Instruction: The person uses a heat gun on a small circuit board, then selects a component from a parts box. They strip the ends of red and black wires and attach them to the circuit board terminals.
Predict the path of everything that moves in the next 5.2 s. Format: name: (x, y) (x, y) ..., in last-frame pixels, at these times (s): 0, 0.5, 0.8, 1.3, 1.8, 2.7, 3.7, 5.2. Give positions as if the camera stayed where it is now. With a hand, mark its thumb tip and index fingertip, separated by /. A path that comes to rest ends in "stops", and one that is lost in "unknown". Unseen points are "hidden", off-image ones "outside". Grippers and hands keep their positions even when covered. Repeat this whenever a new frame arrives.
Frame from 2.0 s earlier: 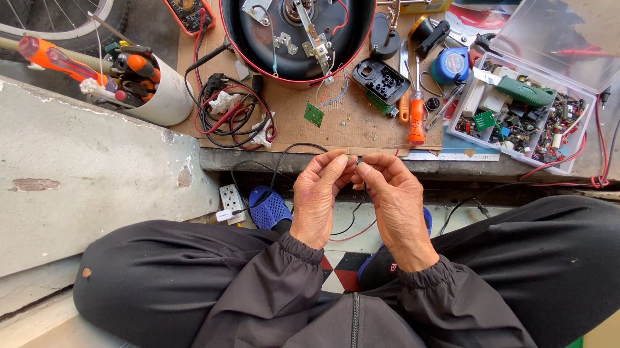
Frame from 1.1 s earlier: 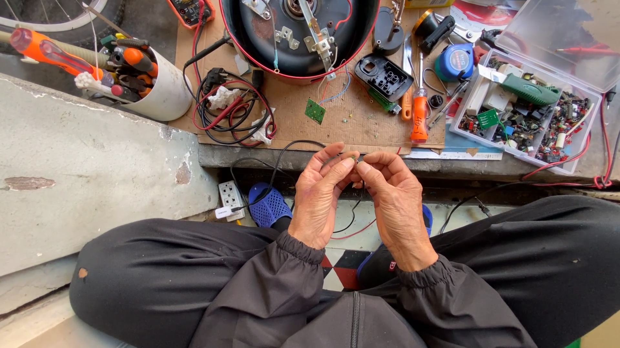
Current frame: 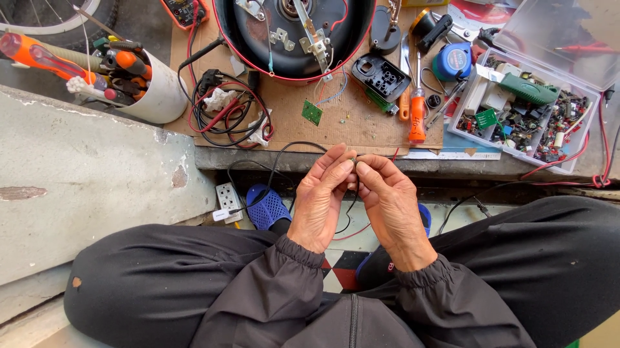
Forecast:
tiny yellow-green LED: (355, 161) (357, 163) (358, 164) (358, 163) (358, 163) (357, 163) (351, 161) (371, 170)
thin red wire: (355, 233) (355, 233) (355, 233) (355, 233) (355, 233) (355, 233) (371, 222) (369, 205)
thin black wire: (349, 213) (350, 212) (350, 211) (350, 209) (350, 208) (351, 208) (348, 208) (365, 205)
left hand: (350, 165)/(343, 146) (355, 169)/(346, 148) (357, 170)/(347, 147) (356, 169)/(346, 147) (352, 167)/(344, 151) (351, 166)/(345, 154) (346, 165)/(334, 156) (365, 173)/(357, 164)
right hand: (363, 167)/(362, 159) (362, 168)/(362, 159) (364, 165)/(366, 156) (364, 166)/(361, 162) (364, 166)/(361, 166) (361, 164)/(360, 166) (390, 150)/(401, 154) (379, 176)/(379, 179)

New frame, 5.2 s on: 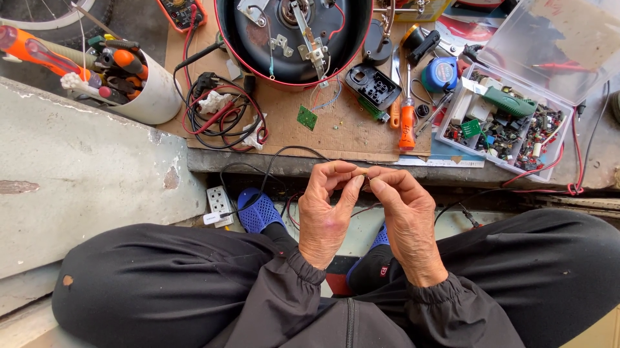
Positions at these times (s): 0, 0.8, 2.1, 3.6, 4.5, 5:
tiny yellow-green LED: (366, 175) (368, 177) (365, 176) (350, 176) (358, 179) (360, 180)

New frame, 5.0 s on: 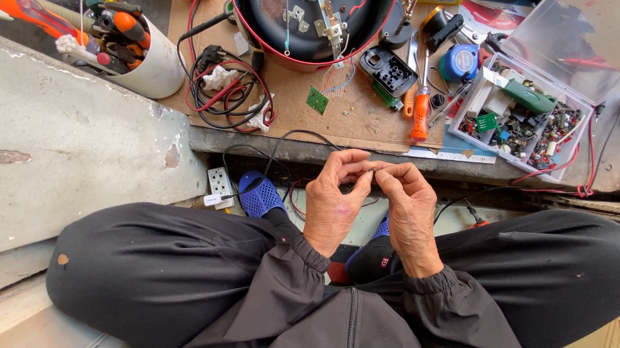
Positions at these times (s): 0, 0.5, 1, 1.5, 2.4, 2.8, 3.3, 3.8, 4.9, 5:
tiny yellow-green LED: (374, 170) (374, 171) (374, 172) (374, 172) (366, 175) (363, 176) (364, 175) (364, 174) (369, 175) (370, 174)
thin red wire: (368, 203) (368, 204) (368, 204) (369, 204) (369, 204) (285, 215) (284, 218) (284, 215) (289, 212) (289, 212)
left hand: (371, 176)/(368, 157) (372, 176)/(369, 157) (371, 176)/(368, 158) (372, 177)/(368, 159) (371, 177)/(372, 160) (362, 180)/(368, 161) (362, 183)/(365, 156) (359, 182)/(363, 156) (366, 181)/(363, 160) (367, 182)/(363, 161)

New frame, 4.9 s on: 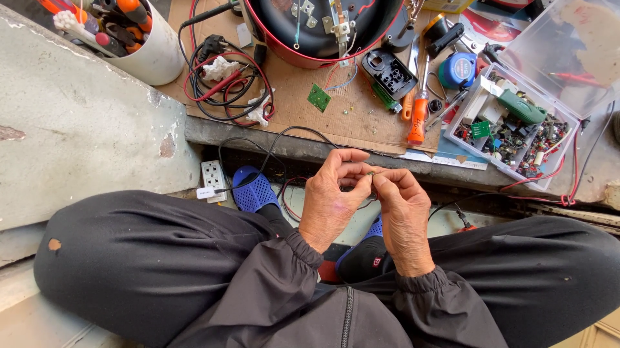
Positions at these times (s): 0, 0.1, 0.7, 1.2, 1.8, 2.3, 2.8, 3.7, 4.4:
thin red wire: (288, 207) (288, 207) (287, 207) (288, 208) (287, 207) (357, 215) stops
thin black wire: (366, 203) (366, 203) (368, 203) (369, 203) (369, 203) (363, 210) (348, 206) stops
right hand: (376, 179)/(378, 181) (376, 179)/(377, 182) (378, 179)/(380, 182) (377, 178)/(380, 181) (380, 176)/(381, 179) (389, 174)/(387, 173) (383, 170)/(382, 162) (376, 175)/(372, 172) (370, 175)/(368, 173)

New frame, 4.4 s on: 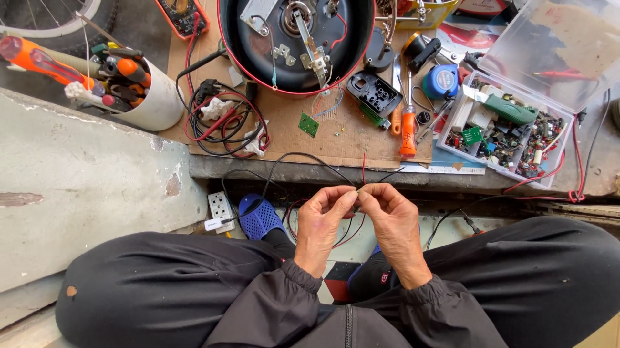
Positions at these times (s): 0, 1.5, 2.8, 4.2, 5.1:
small green circuit board with wire leads: (308, 125) (302, 124) (336, 142) (328, 145) (317, 144)
thin red wire: (358, 227) (329, 252) stops
thin black wire: (349, 225) (343, 240) stops
left hand: (356, 196)/(353, 190) (266, 182)/(271, 179) (317, 151)/(316, 147) (311, 159)/(313, 157) (313, 156)/(314, 153)
right hand: (359, 195)/(357, 193) (301, 136)/(310, 129) (356, 143)/(351, 132) (349, 147)/(341, 134) (333, 158)/(331, 130)

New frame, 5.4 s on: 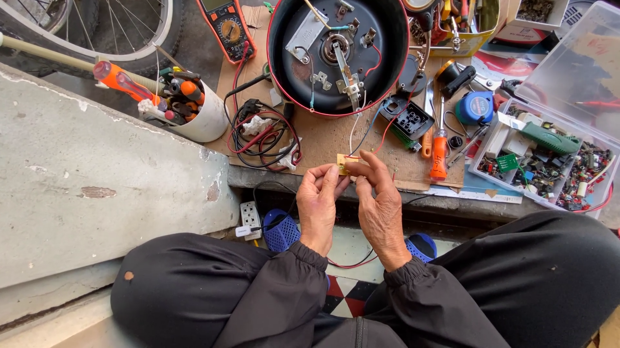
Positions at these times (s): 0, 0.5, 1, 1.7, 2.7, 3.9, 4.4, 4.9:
left hand: (334, 168)/(334, 166) (333, 170)/(333, 168) (332, 170)/(334, 167) (335, 172)/(333, 162) (336, 175)/(332, 162) (339, 171)/(339, 159) (349, 169)/(335, 154) (357, 173)/(331, 151)
right hand: (362, 180)/(360, 151) (341, 175)/(339, 166) (339, 169)/(339, 165) (367, 160)/(365, 159) (374, 175)/(365, 163) (353, 183)/(346, 162) (358, 182)/(352, 160) (363, 180)/(355, 163)

